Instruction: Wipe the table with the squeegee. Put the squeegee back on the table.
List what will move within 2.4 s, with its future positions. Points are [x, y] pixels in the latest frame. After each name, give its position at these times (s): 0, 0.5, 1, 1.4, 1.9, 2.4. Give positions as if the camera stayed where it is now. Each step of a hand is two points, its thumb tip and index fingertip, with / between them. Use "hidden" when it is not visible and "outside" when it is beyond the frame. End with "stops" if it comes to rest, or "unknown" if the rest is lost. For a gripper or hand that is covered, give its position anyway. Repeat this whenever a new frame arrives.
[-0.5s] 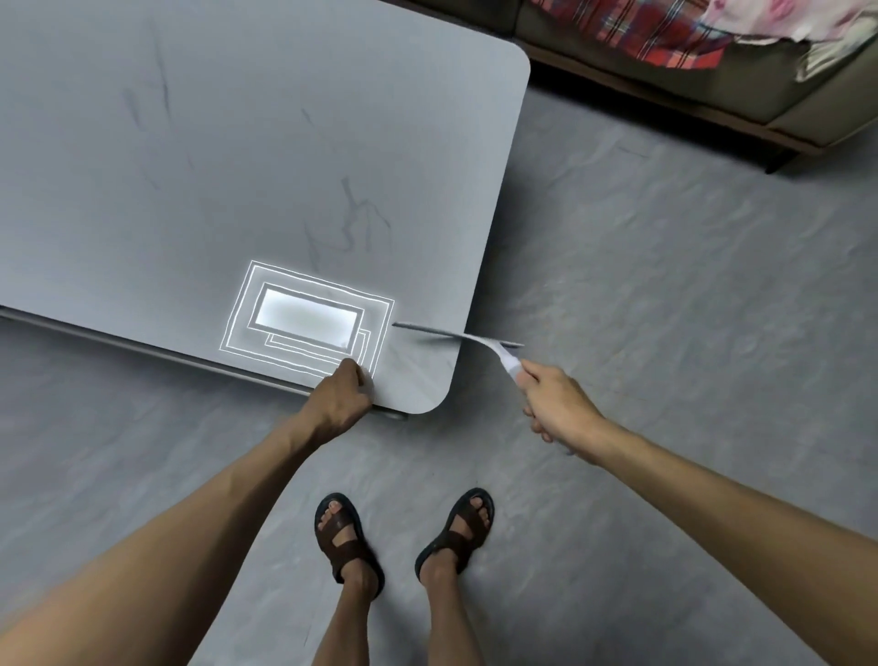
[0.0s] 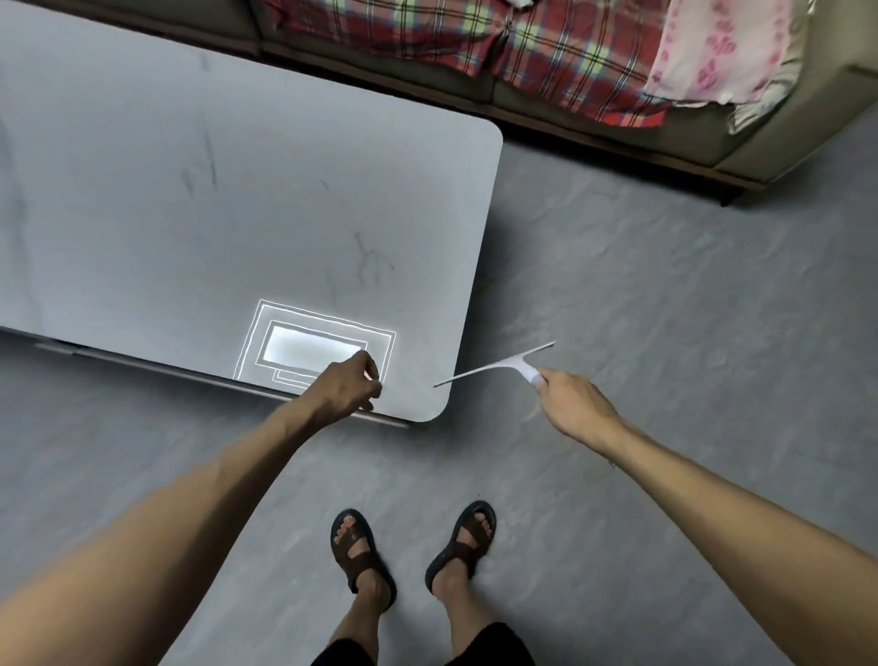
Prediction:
white squeegee: [517, 363] [534, 342] outside hidden outside outside
left hand: [373, 386]/[373, 383] [404, 426]/[413, 430] outside unknown
right hand: [542, 374]/[544, 389] [546, 367]/[538, 374] outside unknown

